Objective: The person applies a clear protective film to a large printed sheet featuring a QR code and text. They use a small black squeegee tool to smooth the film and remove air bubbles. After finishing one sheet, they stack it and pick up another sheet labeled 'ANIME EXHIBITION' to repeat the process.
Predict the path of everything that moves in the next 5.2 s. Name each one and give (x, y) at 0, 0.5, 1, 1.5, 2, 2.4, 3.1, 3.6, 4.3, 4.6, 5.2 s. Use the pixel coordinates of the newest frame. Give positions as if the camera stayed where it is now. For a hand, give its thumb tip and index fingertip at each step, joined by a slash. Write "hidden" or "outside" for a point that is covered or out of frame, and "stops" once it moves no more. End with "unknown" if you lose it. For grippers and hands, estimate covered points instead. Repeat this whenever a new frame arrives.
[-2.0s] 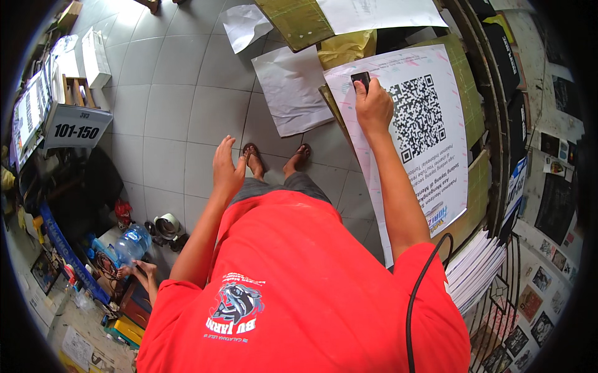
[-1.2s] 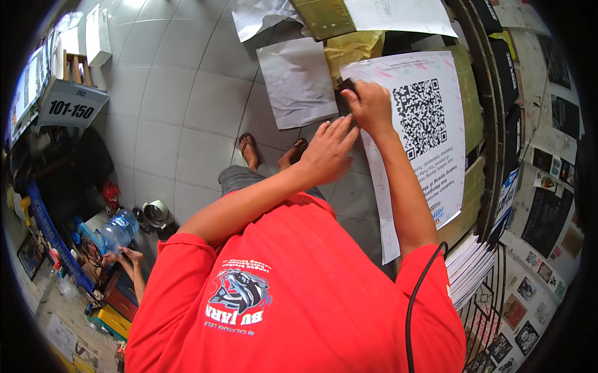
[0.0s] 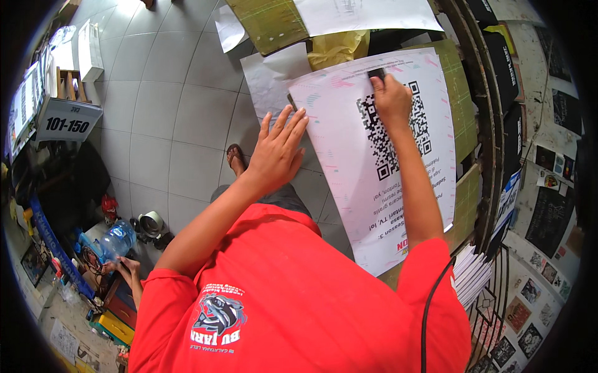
small black squeegee: (377, 75) (365, 90) (383, 103) (313, 134) (368, 86) (326, 119) (332, 103) (311, 150) (397, 186) (386, 191) (358, 145)
QR code poster board: (383, 160) (386, 161) (388, 161) (389, 168) (389, 164) (391, 163) (390, 163) (390, 163) (395, 159) (394, 157) (395, 146)
left hand: (299, 150)/(307, 119) (293, 92)/(311, 68) (311, 98)/(329, 84) (313, 97)/(332, 85) (312, 99)/(329, 81) (309, 95)/(327, 78) (306, 95)/(326, 77) (305, 96)/(325, 78) (306, 115)/(327, 96) (292, 120)/(317, 109) (287, 117)/(312, 120)
right hand: (375, 77)/(385, 88) (364, 98)/(370, 108) (380, 105)/(389, 116) (311, 140)/(325, 147) (365, 89)/(374, 100) (334, 121)/(344, 129) (339, 104)/(349, 112) (313, 153)/(328, 157) (396, 188)/(392, 193) (383, 192)/(380, 202) (354, 144)/(348, 160)

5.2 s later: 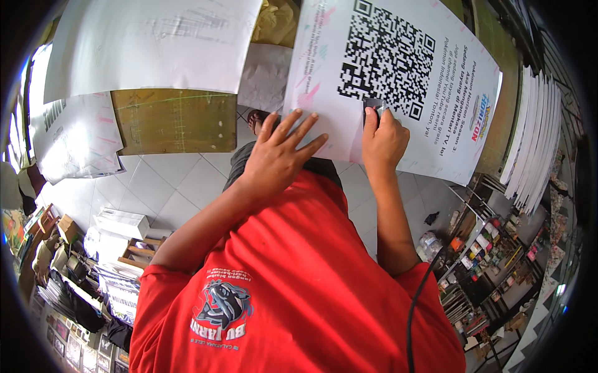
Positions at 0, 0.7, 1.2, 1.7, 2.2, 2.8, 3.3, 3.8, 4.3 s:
small black squeegee: (373, 104) (344, 95) (335, 83) (356, 66) (313, 95) (348, 86) (363, 86) (391, 96) (385, 94)
left hand: (303, 154)/(322, 137) (308, 151)/(323, 135) (307, 150)/(320, 136) (307, 151)/(293, 120) (309, 150)/(281, 114) (308, 148)/(282, 112) (297, 153)/(276, 113) (296, 145)/(297, 111) (295, 146)/(295, 111)
right hand: (370, 109)/(378, 124) (339, 99)/(349, 112) (333, 84)/(347, 97) (344, 75)/(357, 90) (314, 97)/(332, 107) (335, 96)/(349, 111) (352, 92)/(364, 108) (385, 99)/(390, 114) (377, 98)/(380, 109)

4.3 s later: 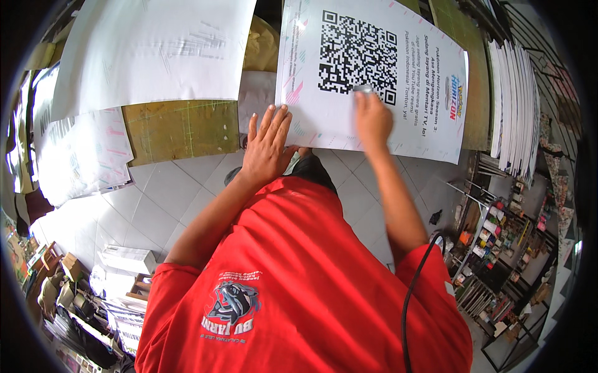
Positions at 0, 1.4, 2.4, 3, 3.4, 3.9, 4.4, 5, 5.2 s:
small black squeegee: (363, 90) (449, 139) (284, 94) (356, 68) (277, 69) (394, 53) (268, 31) (398, 22) outside
left hand: (292, 148)/(287, 114) (286, 146)/(287, 107) (290, 148)/(278, 104) (291, 121)/(274, 82) (296, 117)/(271, 77) (302, 113)/(293, 75) (302, 110)/(287, 69) (311, 92)/(298, 55) (314, 92)/(302, 54)
right hand: (356, 93)/(361, 104) (445, 137)/(442, 146) (297, 96)/(306, 103) (350, 72)/(356, 83) (287, 68)/(299, 77) (395, 54)/(395, 64) (279, 29)/(291, 39) (395, 23)/(396, 33) (334, 0)/(340, 10)

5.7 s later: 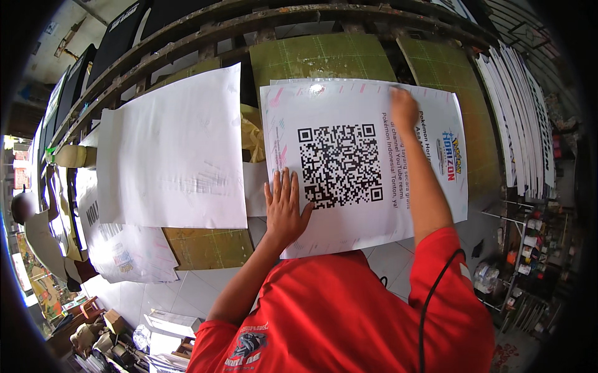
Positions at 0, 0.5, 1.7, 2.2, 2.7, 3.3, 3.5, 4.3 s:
small black squeegee: (394, 89) (257, 112) (437, 199) (450, 222) (468, 202) (459, 202) (469, 205) (475, 202)
QR code poster board: (366, 163) (370, 161) (371, 160) (387, 162) (395, 167) (391, 163) (395, 164) (399, 173)
left hand: (310, 204)/(292, 175) (305, 204)/(290, 174) (275, 224)/(259, 206) (261, 223)/(254, 225) (268, 218)/(258, 227) (261, 216)/(257, 226) (263, 217)/(259, 225) (261, 231)/(255, 216)
right hand: (386, 91)/(387, 98) (259, 115)/(264, 120) (432, 204)/(430, 200) (448, 216)/(448, 218) (464, 207)/(466, 205) (457, 207)/(460, 205) (461, 209)/(464, 207) (471, 208)/(471, 199)

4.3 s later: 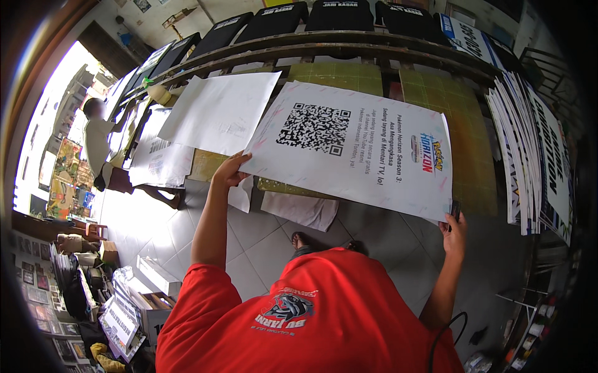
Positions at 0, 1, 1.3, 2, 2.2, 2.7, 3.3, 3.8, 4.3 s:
small black squeegee: (455, 211) (461, 202) (461, 188) (466, 193) (483, 177) (186, 45) hidden hidden hidden
QR code poster board: (353, 140) (368, 122) (373, 125) (348, 62) (267, 16) (69, 161) (124, 285) (162, 287) (187, 292)
blank white backing sheet: hidden (432, 179) (396, 165) (382, 142) (393, 145) (362, 207) (362, 207) hidden hidden
left hand: (248, 154)/(252, 151) (236, 115)/(246, 116) (246, 130)/(255, 126) (209, 133)/(225, 125) (157, 139)/(172, 122) (78, 262)/(80, 242) (161, 351)/(157, 341) (234, 333)/(240, 335) (227, 347)/(220, 351)
right hand: (449, 215)/(451, 208) (464, 197)/(462, 192) (458, 191)/(458, 195) (462, 194)/(464, 196) (476, 178)/(483, 177) (174, 50)/(186, 29) (116, 159)/(120, 174) (137, 243)/(135, 241) (173, 277)/(172, 278)

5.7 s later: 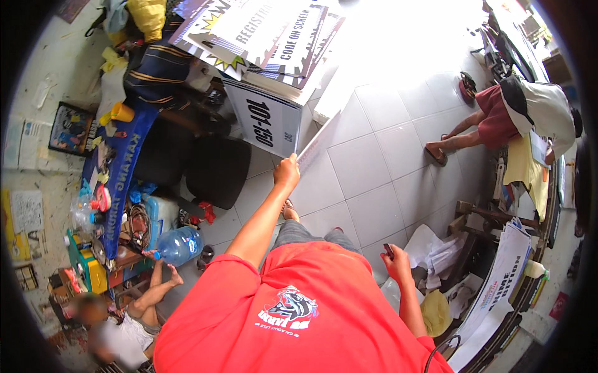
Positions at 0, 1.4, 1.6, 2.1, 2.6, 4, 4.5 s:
small black squeegee: (388, 251) (441, 210) (438, 218) (435, 218) (442, 205) (403, 191) hidden
QR code poster board: (322, 136) (321, 105) (322, 106) (320, 102) (317, 103) (313, 120) (313, 120)
left hand: (296, 163)/(294, 161) (313, 117)/(311, 115) (312, 112)/(311, 111) (311, 110)/(310, 109) (307, 111)/(305, 111) (363, 293)/(358, 290) (355, 308)/(360, 292)
right hand: (383, 255)/(388, 250) (437, 211)/(438, 215) (437, 221)/(437, 223) (432, 220)/(431, 223) (439, 207)/(439, 210) (400, 194)/(404, 192) (327, 190)/(337, 189)

